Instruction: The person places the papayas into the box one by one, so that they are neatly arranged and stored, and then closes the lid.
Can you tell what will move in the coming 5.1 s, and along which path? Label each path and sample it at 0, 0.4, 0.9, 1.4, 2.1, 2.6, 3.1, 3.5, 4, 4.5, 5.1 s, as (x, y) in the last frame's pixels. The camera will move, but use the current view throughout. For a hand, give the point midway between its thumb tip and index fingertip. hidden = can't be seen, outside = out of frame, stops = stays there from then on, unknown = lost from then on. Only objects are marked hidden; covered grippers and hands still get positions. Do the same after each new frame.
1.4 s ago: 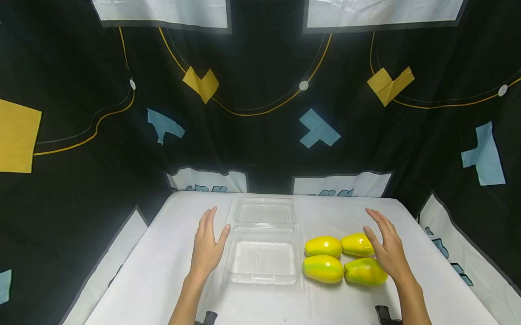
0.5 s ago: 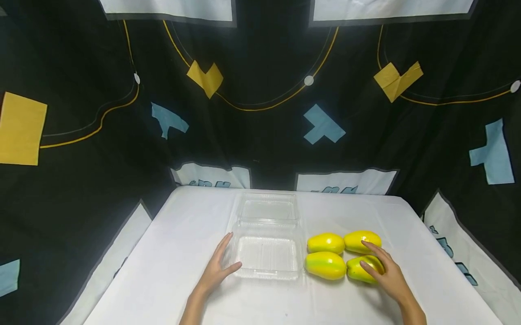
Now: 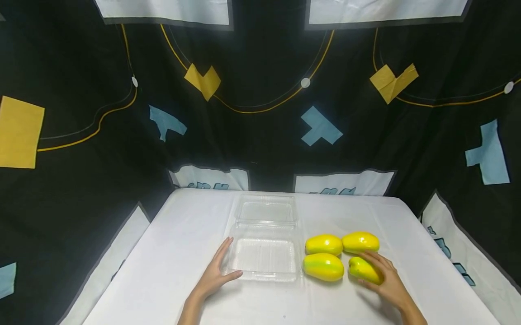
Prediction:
yellow-green papaya: (366, 270) (367, 269) (369, 267) (368, 266) (347, 238) (310, 220) (269, 221) (255, 227) (248, 233) stops
right hand: (351, 264) (357, 265) (360, 264) (357, 257) (338, 231) (302, 214) (261, 216) (247, 222) (240, 228) (238, 231) (237, 232)

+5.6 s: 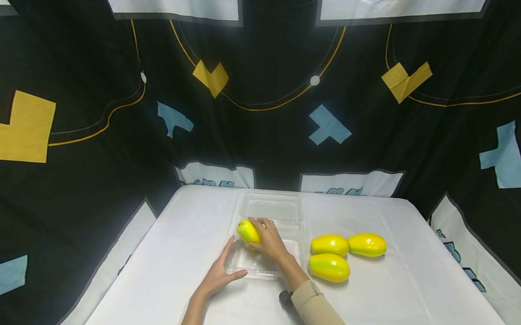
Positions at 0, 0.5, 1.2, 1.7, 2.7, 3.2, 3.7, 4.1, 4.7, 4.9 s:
right hand: (242, 230) (242, 230) (242, 230) (245, 226) (313, 237) (313, 253) (312, 261) (315, 263) (319, 262) (320, 258)

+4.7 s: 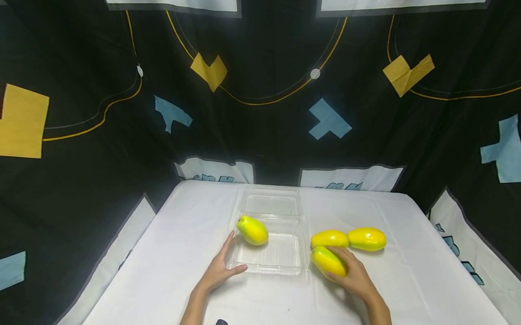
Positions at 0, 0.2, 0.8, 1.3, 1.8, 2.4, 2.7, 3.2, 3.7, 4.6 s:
yellow-green papaya: (329, 263) (329, 261) (326, 235) (299, 229) (268, 235) (251, 244) (249, 246) stops
right hand: (318, 258) (320, 254) (318, 229) (292, 224) (260, 232) (244, 241) (242, 242) (241, 247) (241, 247) (256, 238)

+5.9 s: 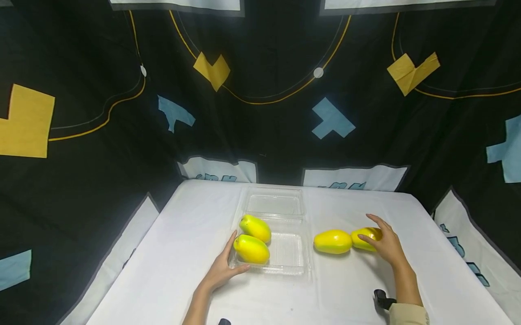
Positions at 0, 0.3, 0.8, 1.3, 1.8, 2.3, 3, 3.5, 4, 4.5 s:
yellow-green papaya: (368, 239) (368, 239) (370, 238) (372, 237) (371, 239) (368, 240) (352, 224) (319, 218) (295, 220) (287, 226)
right hand: (355, 223) (356, 226) (358, 234) (364, 233) (361, 234) (358, 232) (341, 217) (308, 214) (285, 217) (278, 223)

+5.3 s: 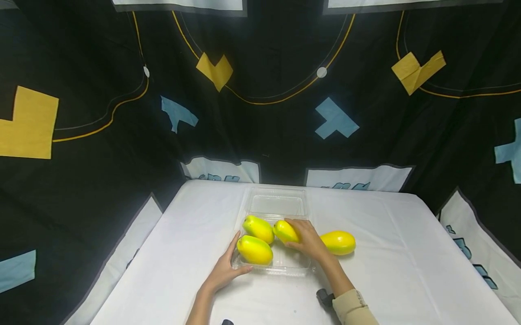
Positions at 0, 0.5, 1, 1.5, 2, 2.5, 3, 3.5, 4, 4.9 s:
yellow-green papaya: (339, 243) (339, 243) (339, 243) (339, 243) (339, 243) (336, 241) (338, 239) (338, 242) (334, 236) (290, 243)
right hand: (279, 230) (278, 231) (279, 230) (299, 223) (322, 232) (325, 237) (330, 237) (328, 237) (324, 231) (283, 242)

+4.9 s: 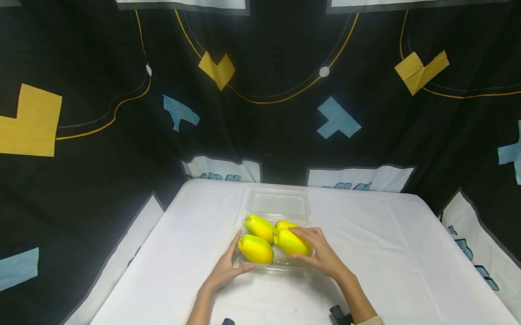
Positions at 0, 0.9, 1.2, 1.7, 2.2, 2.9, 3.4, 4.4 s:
yellow-green papaya: (292, 243) (290, 252) stops
clear plastic box's hinged lid: (278, 202) (278, 202) (278, 202) (278, 202) (278, 202) (278, 202) (280, 202) (282, 188)
right hand: (284, 241) (283, 249) (282, 249) (281, 249) (283, 243) (302, 192) (303, 202) (307, 184)

